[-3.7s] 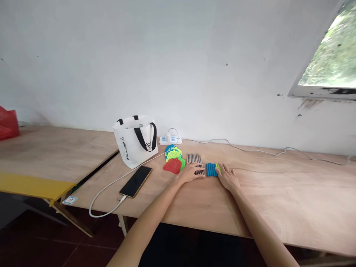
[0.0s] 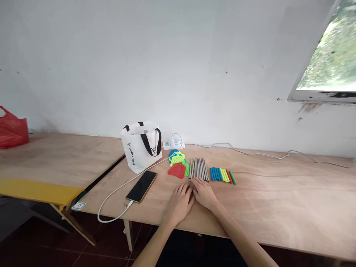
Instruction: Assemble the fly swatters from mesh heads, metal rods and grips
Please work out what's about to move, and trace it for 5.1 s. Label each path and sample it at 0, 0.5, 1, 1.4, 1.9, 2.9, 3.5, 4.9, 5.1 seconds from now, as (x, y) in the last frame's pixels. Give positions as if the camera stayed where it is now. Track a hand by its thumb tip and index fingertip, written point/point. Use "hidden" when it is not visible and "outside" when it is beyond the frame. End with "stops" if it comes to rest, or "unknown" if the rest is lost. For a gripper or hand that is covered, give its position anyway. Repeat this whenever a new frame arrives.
right hand: (197, 189)/(188, 182) (198, 190)/(190, 184) (204, 200)/(198, 192) stops

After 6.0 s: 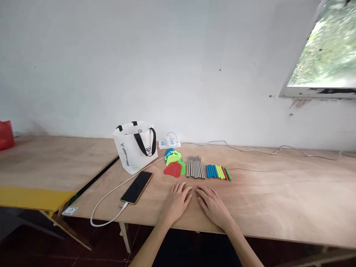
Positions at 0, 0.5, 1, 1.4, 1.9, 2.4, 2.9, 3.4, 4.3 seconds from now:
red mesh swatter head: (173, 170) (173, 170) (173, 170) (173, 170) (173, 170) (173, 170) (169, 174) (164, 190) (156, 191)
green mesh swatter head: (182, 168) (182, 168) (182, 168) (182, 168) (182, 168) (182, 168) (179, 172) (181, 185) (168, 184)
red grip: (225, 173) (225, 173) (224, 170) (224, 171) (225, 172) (224, 170) (224, 171) (226, 172) (234, 187)
green grip: (228, 174) (228, 174) (226, 169) (226, 169) (229, 176) (228, 175) (227, 173) (228, 171) (237, 185)
left hand: (192, 195)/(193, 189) (192, 195)/(193, 189) (192, 196)/(193, 190) (192, 195)/(193, 190) (192, 195)/(193, 190) (187, 182)/(187, 175) (186, 180)/(182, 173) (186, 196)/(184, 186) (189, 180)/(193, 171)
right hand: (201, 198)/(195, 191) (223, 188)/(217, 180) (221, 180)/(222, 170) (221, 177)/(223, 170) (229, 179)/(225, 172) (227, 179)/(223, 173) (226, 179)/(222, 172) (228, 177)/(223, 173) (240, 193)/(240, 192)

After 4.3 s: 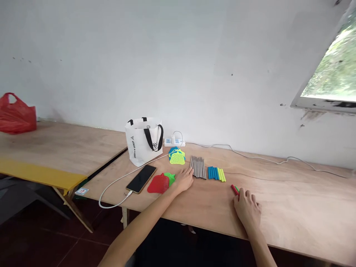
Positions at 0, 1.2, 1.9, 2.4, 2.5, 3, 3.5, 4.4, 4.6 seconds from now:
red grip: (234, 190) (233, 190) (233, 189) (218, 190) (216, 189) (222, 192) (228, 195) stops
green grip: (238, 189) (236, 190) (236, 189) (223, 191) (220, 189) (218, 187) (225, 190) stops
metal rod: (191, 168) (194, 187) (206, 194) (192, 190) stops
metal rod: hidden (216, 204) (208, 197) (191, 193) stops
left hand: (191, 179)/(195, 170) (205, 198)/(206, 190) (205, 196)/(206, 195) (188, 193)/(192, 191) (188, 193)/(193, 190) (186, 193)/(195, 187) (187, 193)/(195, 188) stops
right hand: (240, 196)/(240, 196) (238, 195)/(238, 196) (237, 195)/(237, 196) (225, 195)/(220, 190) (223, 196)/(218, 188) (219, 196)/(215, 194) (215, 196)/(212, 198) (213, 196)/(211, 198) (213, 196)/(211, 199)

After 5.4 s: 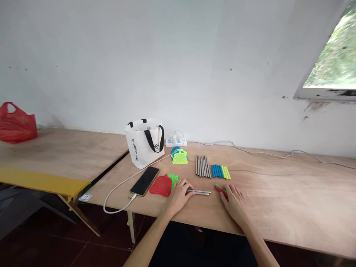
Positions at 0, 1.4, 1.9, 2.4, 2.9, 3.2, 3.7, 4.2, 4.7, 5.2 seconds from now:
red grip: (220, 191) (211, 191) (207, 188) (205, 190) stops
green grip: (221, 188) hidden (223, 192) (217, 197) (212, 199) (215, 195) (214, 196) (214, 196) (207, 199) (206, 197)
metal rod: (197, 191) (195, 189) (192, 188) (190, 190) hidden hidden hidden hidden hidden hidden
metal rod: (197, 194) (194, 194) (194, 194) (194, 194) (194, 194) (194, 193) (194, 194) (195, 195) (189, 196) (189, 195)
left hand: (194, 191)/(193, 191) (196, 192)/(197, 192) (195, 192)/(195, 193) (197, 194)/(197, 195) (198, 194)/(198, 194) (197, 193)/(197, 193) (197, 194)/(198, 195) (197, 194)/(198, 195) (201, 198)/(202, 197) (199, 196)/(202, 196)
right hand: (222, 192)/(222, 191) (215, 192)/(214, 188) (222, 191)/(223, 193) (215, 196)/(213, 198) (210, 197)/(209, 200) (213, 194)/(212, 196) (213, 196)/(212, 197) (213, 197)/(210, 198) (204, 200)/(200, 200) (208, 196)/(203, 196)

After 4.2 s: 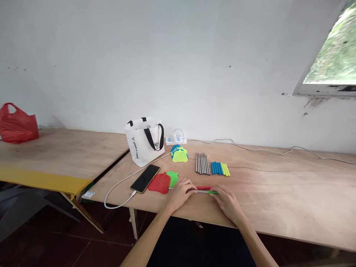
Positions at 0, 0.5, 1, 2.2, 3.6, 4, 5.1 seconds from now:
red grip: (204, 188) (204, 188) (204, 188) (212, 185) stops
green grip: (213, 193) (206, 196) (205, 193) (208, 187) (210, 188) (207, 190) (207, 189)
metal rod: (194, 191) (188, 192) (188, 192) (191, 185) (189, 187) stops
left hand: (197, 191)/(198, 192) (201, 195)/(202, 194) (198, 193)/(202, 193) (191, 187)/(194, 184) (201, 196)/(204, 199) (202, 196)/(204, 199) (182, 182)/(184, 180)
right hand: (212, 193)/(210, 194) (204, 196)/(200, 196) (208, 193)/(202, 193) (217, 190)/(216, 187) (218, 190)/(215, 185) (212, 193)/(208, 195) (212, 194)/(206, 193)

